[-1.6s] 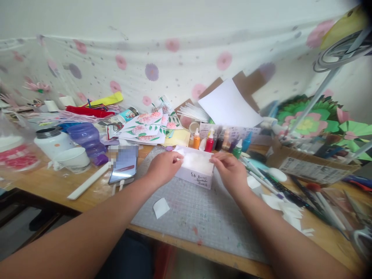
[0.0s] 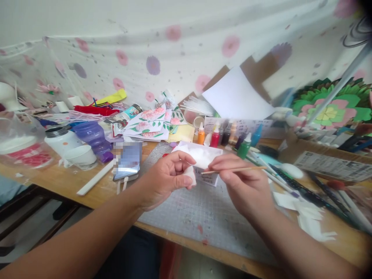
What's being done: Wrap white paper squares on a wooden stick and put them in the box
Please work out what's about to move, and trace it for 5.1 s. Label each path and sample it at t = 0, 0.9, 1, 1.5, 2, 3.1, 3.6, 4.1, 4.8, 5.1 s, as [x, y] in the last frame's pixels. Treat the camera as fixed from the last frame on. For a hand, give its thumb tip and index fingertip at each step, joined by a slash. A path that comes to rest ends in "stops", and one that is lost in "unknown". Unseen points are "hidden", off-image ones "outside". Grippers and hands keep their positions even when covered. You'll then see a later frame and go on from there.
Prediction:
thin wooden stick: [232, 170] [231, 177] [233, 178] [230, 178] [235, 181] [240, 160] [243, 165] stops
white paper square: [190, 176] [193, 183] [193, 183] [193, 185] [199, 174] [206, 167] [204, 172] [203, 174] stops
left hand: [196, 181]/[194, 166] [204, 191]/[195, 176] [204, 191]/[194, 178] [204, 194]/[193, 180] [197, 174]/[186, 172] [210, 166]/[210, 162] [209, 171]/[205, 177] [210, 174]/[205, 179] stops
right hand: [219, 173]/[216, 172] [217, 183]/[214, 178] [217, 182]/[212, 177] [215, 182]/[208, 181] [215, 180]/[210, 178] [227, 161]/[224, 163] [233, 168]/[231, 165] [231, 167]/[230, 166] stops

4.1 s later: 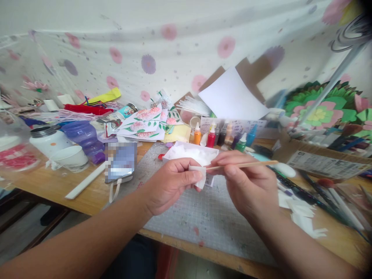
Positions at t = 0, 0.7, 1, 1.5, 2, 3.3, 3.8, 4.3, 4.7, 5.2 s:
thin wooden stick: [237, 166] [238, 166] [239, 167] [239, 167] [239, 169] [238, 154] [234, 150] [221, 158] [226, 151] [243, 143]
white paper square: [198, 176] [199, 177] [198, 177] [199, 177] [202, 172] [192, 159] [187, 155] [197, 159] [177, 153] hidden
left hand: [206, 175]/[200, 180] [206, 177]/[202, 181] [205, 177]/[203, 181] [206, 178]/[202, 183] [197, 163]/[197, 178] [186, 163]/[184, 165] [185, 160]/[185, 161] [197, 163]/[196, 169] [178, 157]/[179, 160] [177, 159]/[180, 154]
right hand: [227, 168]/[225, 167] [226, 168]/[224, 168] [228, 169]/[226, 169] [224, 170]/[223, 171] [220, 169]/[216, 170] [227, 154]/[223, 154] [221, 150]/[219, 153] [210, 158]/[205, 161] [217, 149]/[213, 153] [233, 141]/[230, 143]

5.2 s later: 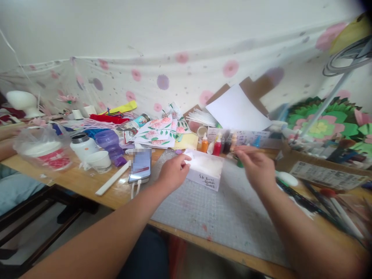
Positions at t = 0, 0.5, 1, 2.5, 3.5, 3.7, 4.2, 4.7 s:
thin wooden stick: [245, 152] [305, 205] [292, 190] [221, 180] [228, 174] stops
white paper square: hidden hidden hidden [201, 186] [206, 180] [207, 180] [205, 182] [206, 184]
left hand: [188, 164]/[191, 160] [203, 178]/[204, 179] [212, 185]/[211, 186] [203, 188]/[204, 183] [206, 181]/[208, 176] [208, 184]/[207, 178] stops
right hand: [237, 150]/[235, 152] [288, 206]/[288, 212] [278, 184]/[274, 190] [215, 181]/[210, 185] [221, 179]/[218, 177] [222, 179]/[219, 178] [223, 179]/[220, 178] [221, 180]/[217, 179]

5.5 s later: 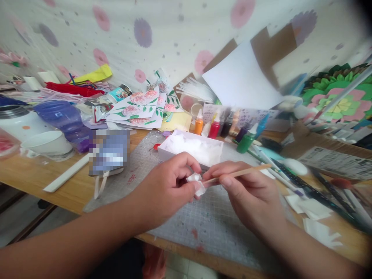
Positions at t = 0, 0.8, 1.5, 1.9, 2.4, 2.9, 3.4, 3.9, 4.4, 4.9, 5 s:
thin wooden stick: [235, 174] [236, 174] [239, 172] [239, 175] [239, 174] [237, 174] [236, 175] [238, 178] [238, 184] [245, 151] [242, 151]
white paper square: [196, 184] [197, 185] [197, 176] [201, 174] [200, 180] [200, 179] [199, 179] [200, 178] [199, 175] [201, 172] [201, 171]
left hand: [204, 185]/[199, 177] [204, 184]/[199, 177] [199, 177]/[194, 174] [207, 185]/[197, 187] [202, 184]/[198, 188] [200, 182]/[196, 186] [198, 181]/[195, 187] [200, 181]/[196, 188] [201, 179]/[196, 185] [197, 179]/[196, 184] [197, 177]/[197, 181]
right hand: [221, 180]/[216, 184] [221, 180]/[216, 184] [224, 176]/[220, 179] [222, 180]/[218, 179] [223, 178]/[218, 182] [221, 178]/[216, 181] [218, 180]/[213, 185] [218, 180]/[213, 185] [216, 184]/[210, 187] [231, 149]/[225, 152] [229, 149]/[225, 153]

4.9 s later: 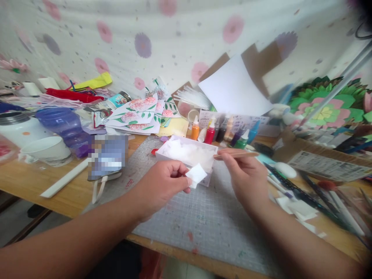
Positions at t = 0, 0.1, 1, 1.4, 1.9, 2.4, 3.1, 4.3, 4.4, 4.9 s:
thin wooden stick: [236, 156] [233, 155] [224, 173] [234, 156] [239, 158] [225, 175] [231, 176] [245, 183] [244, 187] [238, 196]
white paper square: [196, 175] [196, 174] [195, 174] [194, 170] [191, 169] [191, 175] [198, 191] [194, 184] [193, 183] [191, 183]
left hand: [192, 182]/[191, 187] [192, 180]/[192, 184] [195, 179]/[194, 184] [191, 174]/[188, 180] [191, 169]/[184, 175] [193, 168]/[191, 177] [200, 183]/[193, 187] [197, 181]/[194, 187] [197, 178]/[193, 185] [196, 177]/[192, 183]
right hand: [224, 154]/[218, 156] [221, 154]/[218, 157] [210, 174]/[204, 178] [223, 155]/[217, 159] [225, 157]/[221, 158] [211, 177]/[207, 179] [216, 179]/[212, 179] [225, 185]/[222, 181] [218, 187]/[212, 184] [219, 190]/[208, 188]

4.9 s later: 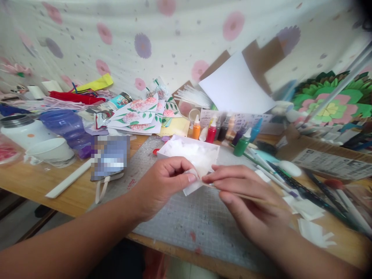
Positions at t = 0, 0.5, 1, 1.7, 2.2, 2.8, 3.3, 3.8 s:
thin wooden stick: [241, 195] [240, 194] [240, 194] [239, 193] [238, 192] [238, 191] [237, 187] [240, 175]
white paper square: [193, 183] [194, 187] [193, 190] [193, 190] [192, 191] [192, 190] [192, 185] [198, 167]
left hand: [198, 176]/[194, 182] [200, 183]/[195, 189] [200, 185]/[196, 190] [200, 186]/[196, 191] [201, 182]/[197, 189] [201, 182]/[194, 189] [198, 177]/[191, 187] [182, 159]/[180, 162]
right hand: [222, 190]/[211, 187] [221, 191]/[210, 187] [221, 193]/[212, 189] [218, 193]/[210, 190] [218, 190]/[209, 190] [216, 191]/[208, 191] [213, 188]/[205, 191] [218, 175]/[213, 179]

